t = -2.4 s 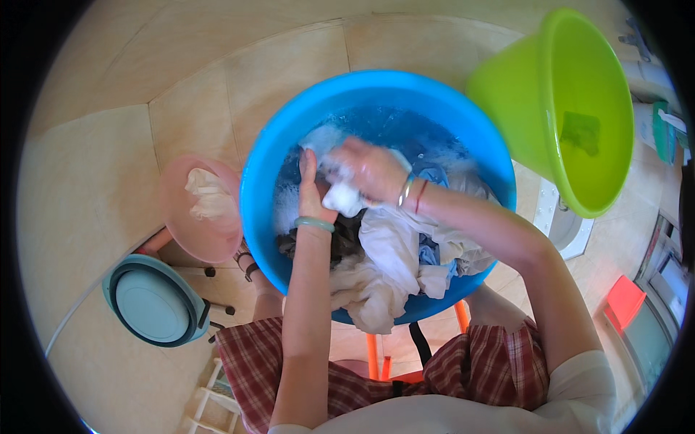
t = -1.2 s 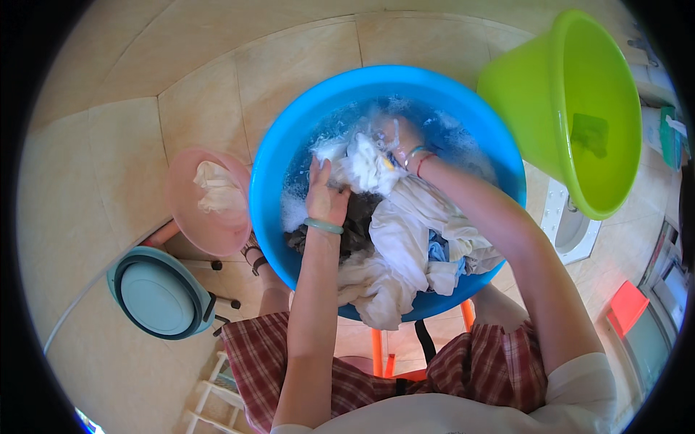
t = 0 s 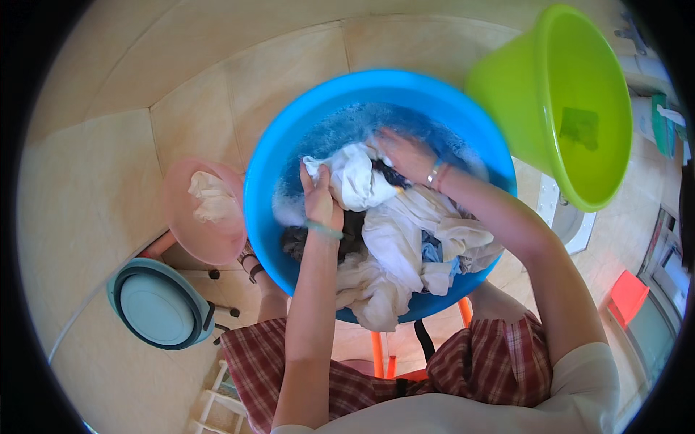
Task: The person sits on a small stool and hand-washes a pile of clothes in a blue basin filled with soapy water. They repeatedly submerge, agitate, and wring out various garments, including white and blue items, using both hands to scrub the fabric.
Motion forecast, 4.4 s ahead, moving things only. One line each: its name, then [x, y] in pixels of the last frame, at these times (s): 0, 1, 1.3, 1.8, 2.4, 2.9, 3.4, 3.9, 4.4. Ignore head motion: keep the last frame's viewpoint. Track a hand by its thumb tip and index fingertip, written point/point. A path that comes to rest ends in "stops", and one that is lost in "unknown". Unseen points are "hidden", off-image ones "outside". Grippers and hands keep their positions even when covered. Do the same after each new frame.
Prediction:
white shirt with colorful print: [358, 176] [379, 215] [378, 211] [372, 224] [348, 172] [366, 179] [379, 203] [364, 162] [362, 191]
left hand: [322, 166]/[311, 158] [352, 191]/[368, 180] [321, 215]/[363, 196] [302, 284]/[302, 270] [331, 161]/[305, 157] [324, 151]/[343, 138] [347, 177]/[363, 166] [327, 151]/[336, 143] [339, 173]/[355, 164]
right hand: [379, 149]/[376, 132] [358, 174]/[364, 165] [388, 132]/[388, 133] [434, 129]/[423, 130] [375, 150]/[373, 130] [351, 236]/[346, 222] [348, 150]/[357, 154] [371, 142]/[371, 138] [326, 242]/[334, 237]

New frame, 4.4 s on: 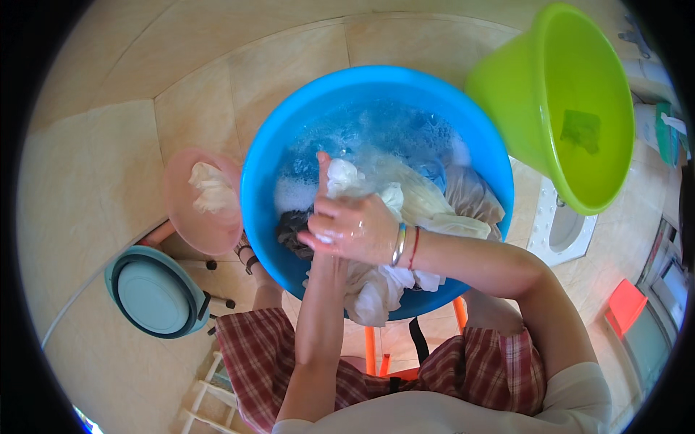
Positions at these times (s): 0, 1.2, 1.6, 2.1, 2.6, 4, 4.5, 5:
white shirt with colorful print: [353, 187] [357, 191] [369, 188] [348, 172] [361, 188] [355, 185] [350, 169] [381, 198]
left hand: [331, 169]/[348, 160] [310, 150]/[335, 164] [326, 157]/[344, 158] [317, 150]/[325, 138] [311, 161]/[307, 180] [319, 168]/[342, 165] [325, 159]/[319, 145] [330, 170]/[372, 165]
right hand: [315, 237]/[323, 233] [306, 260]/[317, 249] [356, 133]/[364, 136] [348, 159]/[355, 155] [298, 231]/[314, 229] [322, 182]/[332, 181] [370, 142]/[370, 132] [378, 233]/[380, 203]

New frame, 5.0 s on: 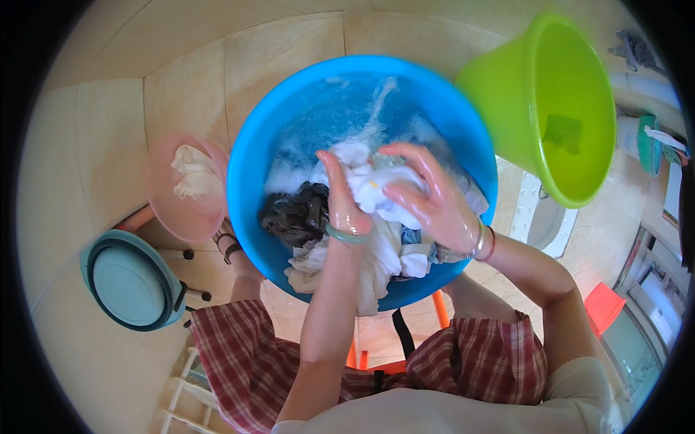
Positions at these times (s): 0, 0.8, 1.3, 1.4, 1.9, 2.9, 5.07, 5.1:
white shirt with colorful print: [375, 182] [385, 195] [389, 196] [378, 191] [382, 193] [369, 184] [351, 154] [348, 152]
left hand: [323, 153]/[365, 152] [363, 182]/[382, 176] [363, 181]/[379, 176] [361, 183]/[378, 178] [363, 178]/[380, 167] [354, 186]/[373, 173] [339, 145]/[322, 129] [335, 140]/[318, 127]
right hand: [374, 213]/[377, 183] [362, 226]/[374, 225] [369, 236]/[376, 232] [367, 218]/[373, 214] [363, 225]/[367, 218] [358, 211]/[369, 210] [362, 136]/[361, 125] [360, 135]/[358, 123]

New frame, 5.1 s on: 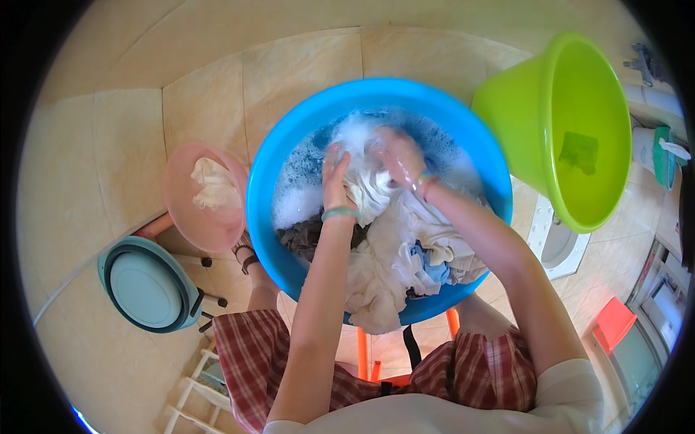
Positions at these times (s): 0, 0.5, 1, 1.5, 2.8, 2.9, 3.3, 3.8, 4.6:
white shirt with colorful print: [364, 171] [399, 210] [403, 214] [398, 196] [368, 152] [365, 153] [369, 153] [366, 198] [404, 212]
left hand: [351, 159]/[334, 145] [385, 190]/[402, 188] [383, 194]/[395, 192] [383, 189]/[397, 184] [338, 165]/[315, 136] [358, 173]/[340, 140] [357, 182]/[353, 163] [323, 171]/[370, 159] [357, 200]/[397, 186]
right hand: [376, 154]/[373, 142] [379, 260]/[383, 258] [383, 243]/[389, 241] [392, 209]/[398, 206] [420, 152]/[417, 134] [395, 156]/[389, 129] [369, 153]/[367, 136] [364, 256]/[361, 241] [415, 186]/[399, 163]

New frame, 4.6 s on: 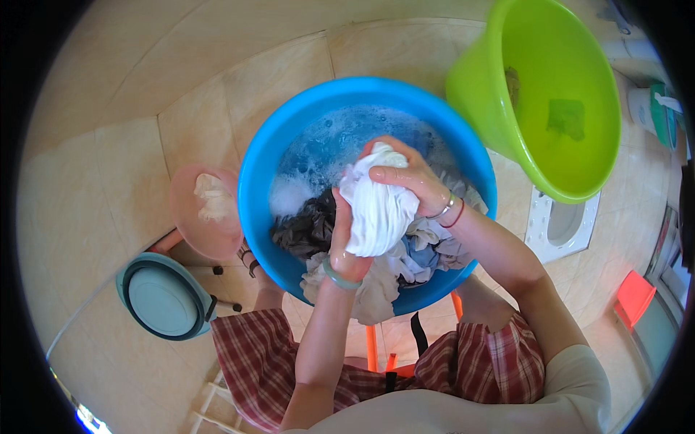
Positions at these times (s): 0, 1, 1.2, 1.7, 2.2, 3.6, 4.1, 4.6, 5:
white shirt with colorful print: [378, 201] [376, 234] [369, 251] [369, 261] [393, 233] [513, 100] [501, 105] hidden hidden
cream printed garment: [428, 220] [428, 220] [428, 220] [428, 220] [428, 220] [428, 220] [428, 220] [428, 220] [392, 197]
left hand: [333, 194]/[374, 176] [398, 282]/[408, 281] [406, 292]/[412, 295] [409, 283]/[410, 281] [396, 268]/[402, 258] [496, 158]/[489, 134] [362, 235]/[363, 220] [326, 269]/[322, 259] [337, 269]/[328, 259]
right hand: [379, 174]/[365, 154] [344, 238]/[327, 222] [315, 237]/[324, 251] [326, 262]/[345, 257] [361, 189]/[347, 204] [566, 150]/[551, 126] [405, 240]/[401, 226] [387, 264]/[380, 254] [406, 203]/[409, 194]

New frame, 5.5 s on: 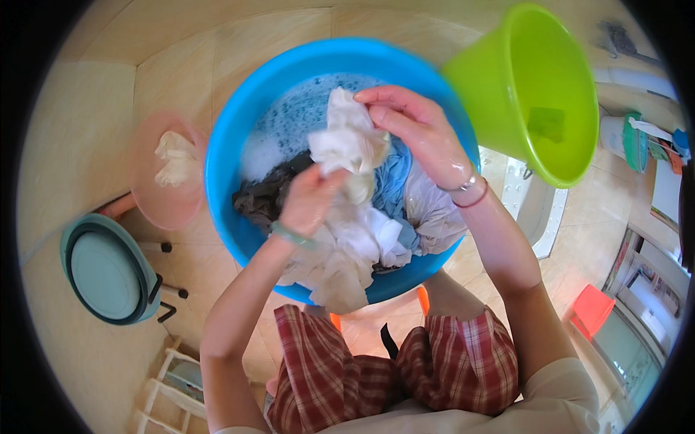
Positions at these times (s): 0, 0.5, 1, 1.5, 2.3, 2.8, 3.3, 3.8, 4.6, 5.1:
cream printed garment: [347, 146] [274, 140] [283, 130] [285, 190] [276, 184] [293, 205] stops
light blue garment: [393, 174] [364, 141] [401, 178] [428, 188] [412, 160] [326, 174] [328, 167] [334, 132] [344, 129] [337, 138]
left hand: [335, 169]/[339, 162] [213, 108]/[228, 110] [328, 168]/[329, 146] [274, 279]/[263, 286] [289, 270]/[279, 239] [281, 172]/[294, 161] [120, 200]/[157, 134] [309, 137]/[285, 104] [288, 146]/[287, 140] [267, 116]/[306, 108]
right hand: [379, 118]/[367, 104] [377, 160]/[384, 153] [434, 136]/[419, 141] [484, 154]/[450, 142] [451, 128]/[418, 122] [389, 160]/[382, 142] [477, 116]/[457, 92] [367, 128]/[371, 98] [382, 93]/[381, 98] [305, 204]/[300, 178]

